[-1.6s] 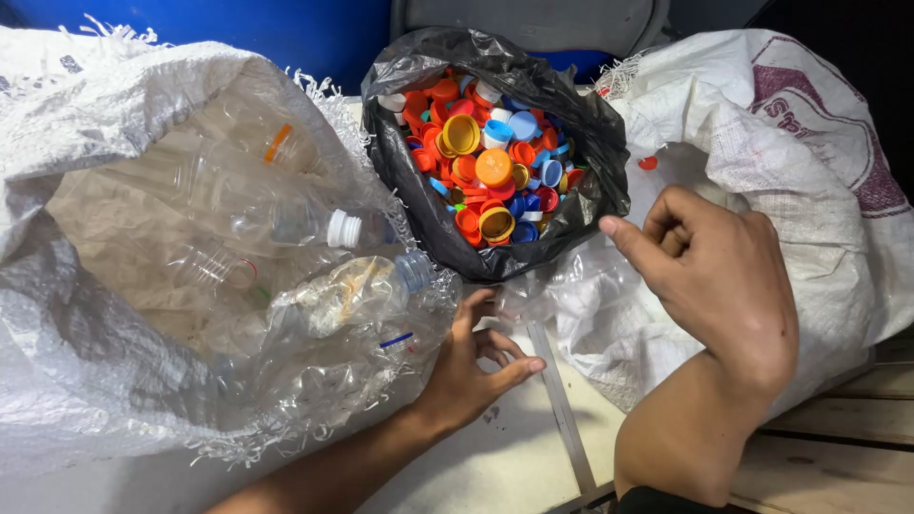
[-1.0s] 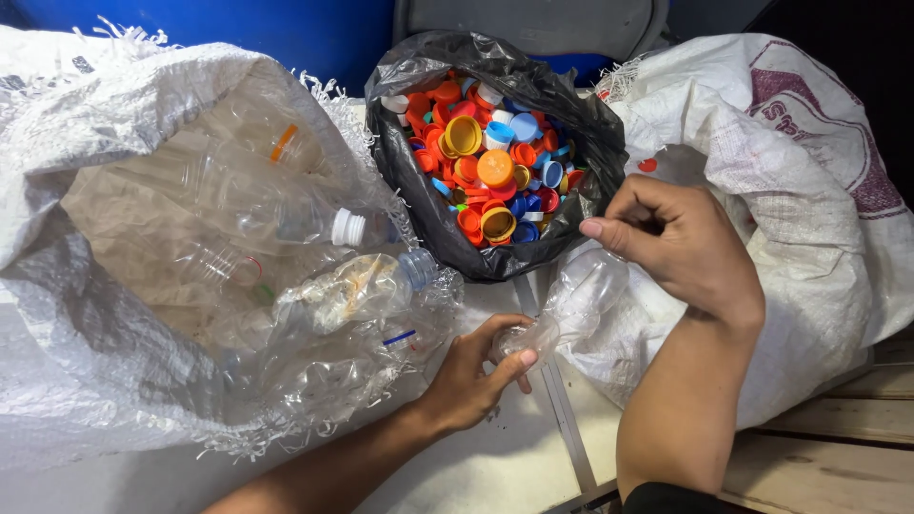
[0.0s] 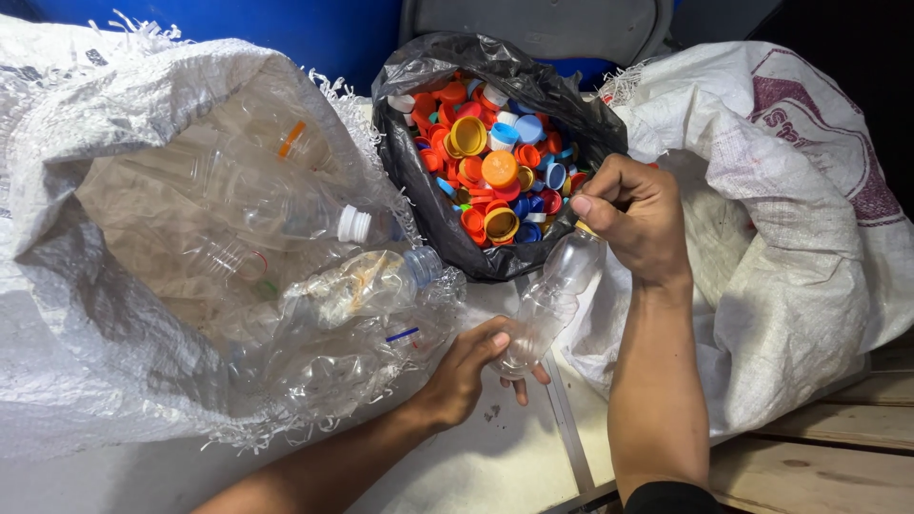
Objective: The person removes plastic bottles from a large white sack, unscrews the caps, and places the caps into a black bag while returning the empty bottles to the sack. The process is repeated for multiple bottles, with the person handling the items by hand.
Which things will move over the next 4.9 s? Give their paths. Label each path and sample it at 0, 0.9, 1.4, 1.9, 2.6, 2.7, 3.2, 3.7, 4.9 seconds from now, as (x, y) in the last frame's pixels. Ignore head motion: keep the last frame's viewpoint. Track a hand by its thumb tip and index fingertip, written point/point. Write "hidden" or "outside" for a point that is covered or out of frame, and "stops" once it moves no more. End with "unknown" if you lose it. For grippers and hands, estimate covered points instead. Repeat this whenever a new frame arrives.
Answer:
clear bottle with yellow neck ring: (550, 303) (540, 282) (524, 292) (532, 299) (553, 320) (552, 322) (554, 322) (313, 198) (255, 250)
yellow bottle cap: (587, 226) hidden hidden hidden (594, 208) (573, 200) hidden hidden hidden
left hand: (504, 331)/(538, 343) (518, 342)/(509, 317) (469, 323)/(509, 361) (518, 352)/(512, 344) (487, 354)/(515, 397) (490, 356)/(519, 396) (486, 352)/(524, 381) (483, 338)/(518, 365) (492, 326)/(529, 357)
right hand: (576, 201)/(597, 213) (577, 193)/(603, 221) (567, 193)/(578, 207) (572, 210)/(596, 225) (599, 216)/(589, 198) (579, 209)/(571, 179) (596, 294)/(574, 253) (447, 273)/(458, 245) (663, 227)/(680, 218)

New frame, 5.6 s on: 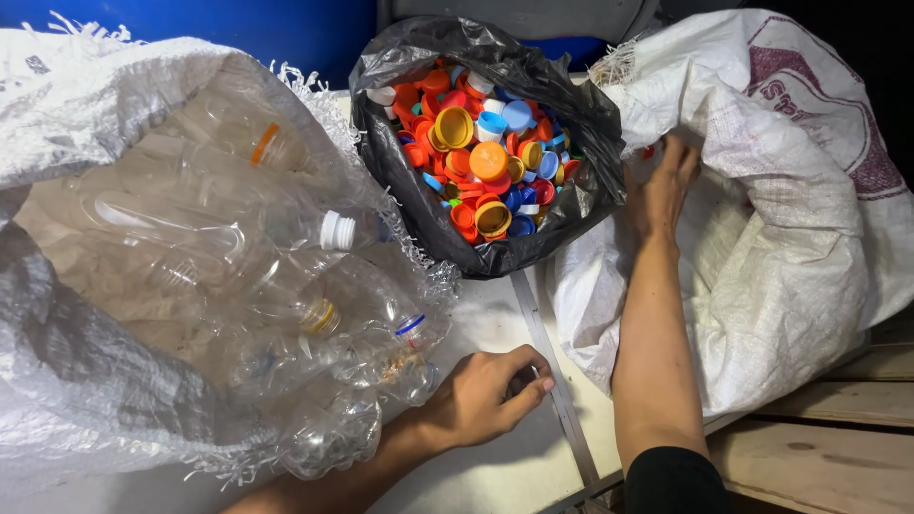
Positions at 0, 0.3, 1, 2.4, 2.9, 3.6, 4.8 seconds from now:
clear bottle with red neck ring: hidden hidden (515, 298) (515, 299) (551, 328) (511, 324) (343, 154)
red bottle cap: hidden hidden hidden (589, 283) (574, 279) (548, 273) hidden
left hand: (549, 386)/(542, 379) (547, 382)/(541, 377) (542, 375)/(503, 287) (469, 305)/(513, 348) (531, 362)/(510, 292) (493, 343)/(490, 321) (511, 352)/(520, 334)
right hand: (627, 172)/(660, 143) (641, 162)/(647, 154) (506, 295)/(512, 270) (564, 273)/(567, 263) (563, 275)/(604, 275) (559, 302)/(533, 273) (446, 214)/(473, 186)

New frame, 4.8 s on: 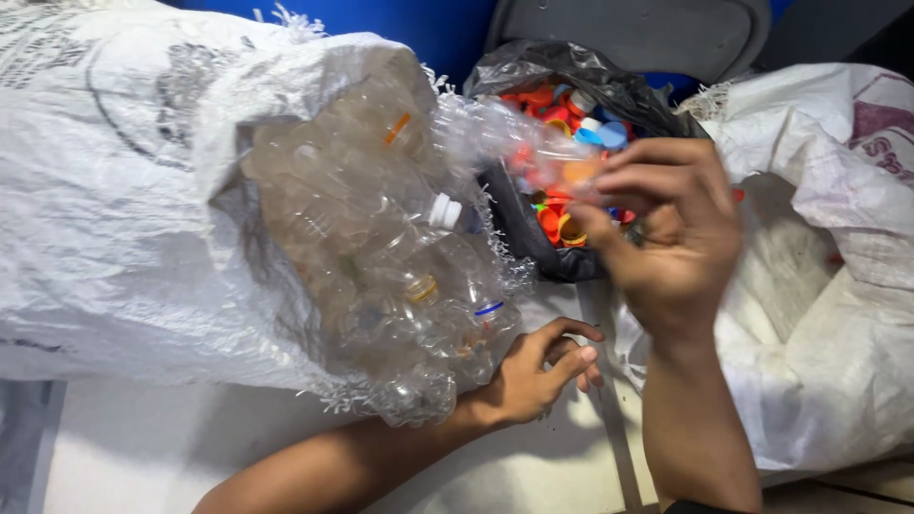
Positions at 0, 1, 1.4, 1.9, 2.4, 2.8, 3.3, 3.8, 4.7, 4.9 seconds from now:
clear bottle with red neck ring: (503, 143) (342, 157) stops
small crumpled clear bottle: hidden hidden hidden (762, 291) (747, 278) (736, 239) (562, 324) (564, 347) (589, 283) (611, 290)
red bottle cap: hidden hidden hidden (739, 276) (738, 274) (803, 230) (695, 305) (618, 359) (652, 289) (674, 308)
left hand: (591, 352)/(598, 339) (594, 343)/(603, 344) (594, 341)/(601, 343) (595, 345)/(603, 342) (594, 343)/(600, 339) (596, 356)/(593, 329) (614, 377)/(579, 284) (583, 350)/(587, 338) (609, 381)/(558, 292) (612, 383)/(567, 290)
right hand: (576, 203)/(607, 180) (727, 211)/(716, 205) (700, 187)/(701, 186) (802, 225)/(820, 217) (733, 270)/(762, 243) (798, 241)/(803, 184) (602, 300)/(605, 281) (583, 331)/(597, 317) (626, 312)/(646, 296) (643, 330)/(674, 306)

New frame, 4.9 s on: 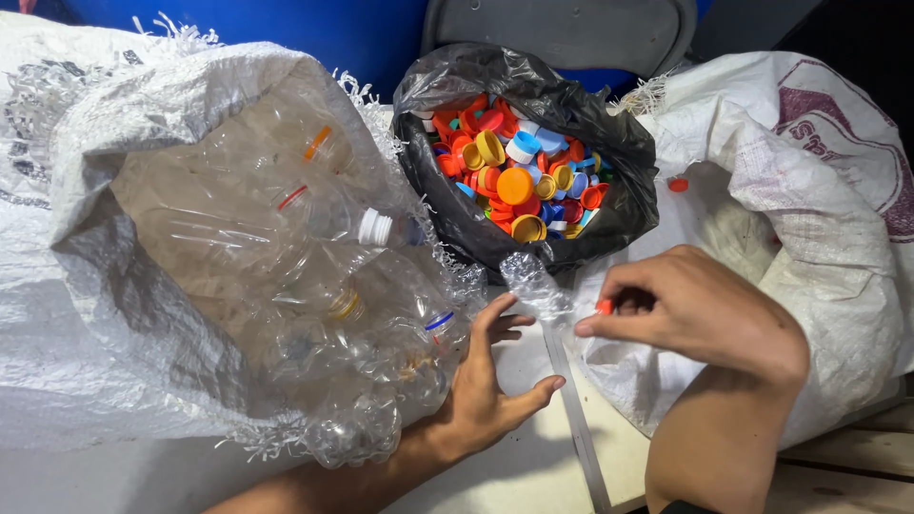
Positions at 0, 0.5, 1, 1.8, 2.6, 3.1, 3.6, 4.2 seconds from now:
small crumpled clear bottle: (543, 293) (596, 382) (537, 366) (526, 362) (524, 366) (501, 249) (332, 355) (270, 366)
red bottle cap: (604, 306) (606, 331) (559, 327) (574, 314) hidden hidden hidden hidden
white woven sack with black print: (199, 240) (199, 240) (199, 240) (199, 240) (199, 240) (199, 240) (199, 240) (11, 293)
left hand: (559, 385)/(506, 295) (562, 387)/(506, 296) (561, 387)/(534, 321) (520, 356)/(552, 363) (525, 363)/(541, 359) outside/(601, 472) (262, 502)/(154, 462) (280, 453)/(263, 442)
right hand: (577, 330)/(608, 302) (627, 384)/(580, 340) (532, 351)/(580, 331) (582, 350)/(552, 328) (549, 360)/(528, 327) (570, 279)/(577, 253) (427, 356)/(417, 319) (316, 367)/(279, 338)

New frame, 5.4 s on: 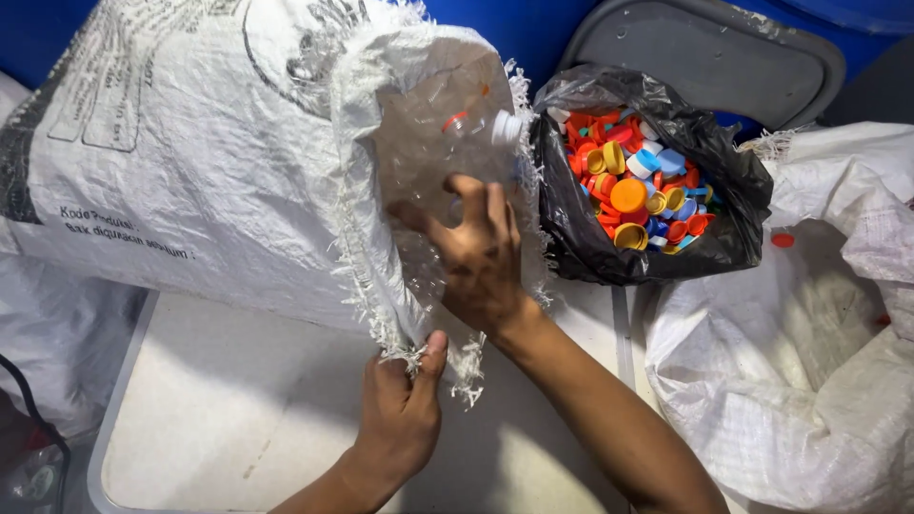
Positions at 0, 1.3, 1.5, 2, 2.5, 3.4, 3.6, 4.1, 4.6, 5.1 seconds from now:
small clear bottle with orange-red ring: (781, 274) (781, 274) (781, 274) (781, 274) (781, 274) hidden hidden (822, 268) (652, 351) (595, 378)
orange-red bottle cap: (783, 240) (783, 240) (783, 240) (783, 240) (783, 240) (796, 264) (813, 269) (888, 291) (755, 309) (610, 329)
white woven sack with black print: (286, 171) (292, 171) (294, 171) (294, 179) (332, 198) stops
left hand: (439, 341)/(432, 382) (454, 348)/(440, 324) (414, 311)/(419, 305) (448, 332)/(438, 318) (435, 419)/(417, 391) (623, 407)/(614, 403) (618, 396)/(612, 394) (610, 377)/(607, 376) (620, 415)/(598, 305) (594, 359)/(598, 347)
right hand: (443, 242)/(397, 207) (480, 305)/(490, 229) (492, 303)/(494, 239) (473, 286)/(474, 257) (540, 298)/(530, 274) (811, 261)/(841, 261) (816, 242)/(831, 245) (864, 304)/(886, 283) (662, 319)/(667, 309) (596, 327)/(625, 327)

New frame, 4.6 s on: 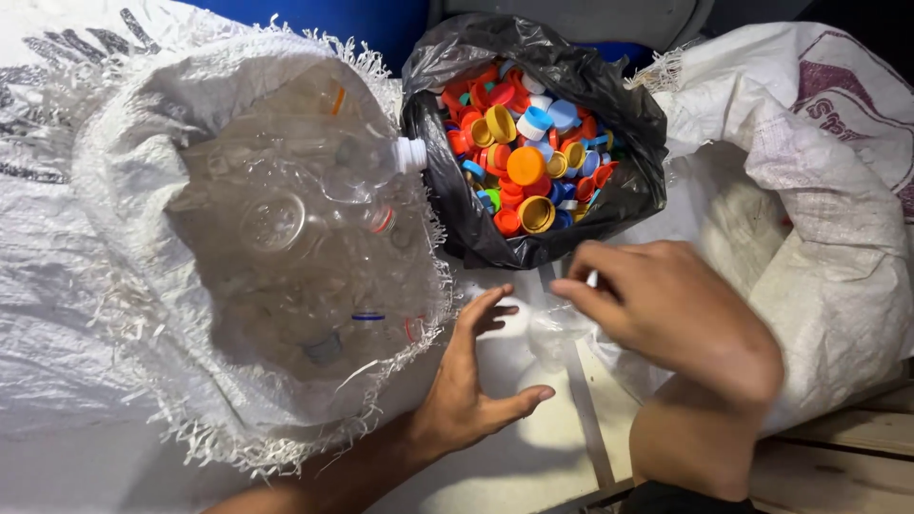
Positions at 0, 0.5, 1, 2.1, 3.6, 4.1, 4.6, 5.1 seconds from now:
small clear bottle with orange-red ring: (557, 326) (511, 364) (504, 375) (503, 370) (313, 152) (290, 191) (225, 183) (225, 183)
orange-red bottle cap: (655, 241) (518, 304) (499, 323) (535, 119) stops
left hand: (545, 392)/(498, 286) (509, 341)/(512, 324) (487, 338)/(503, 355) (486, 341)/(503, 348) (527, 375)/(515, 322) (523, 372)/(509, 319) (511, 368)/(500, 317) (512, 362)/(505, 316)
right hand: (558, 290)/(565, 274) (497, 313)/(530, 302) (496, 334)/(500, 312) (527, 321)/(497, 277) (404, 206)/(439, 196) (370, 218)/(415, 201) (308, 165)/(294, 132) (684, 195)/(687, 193)

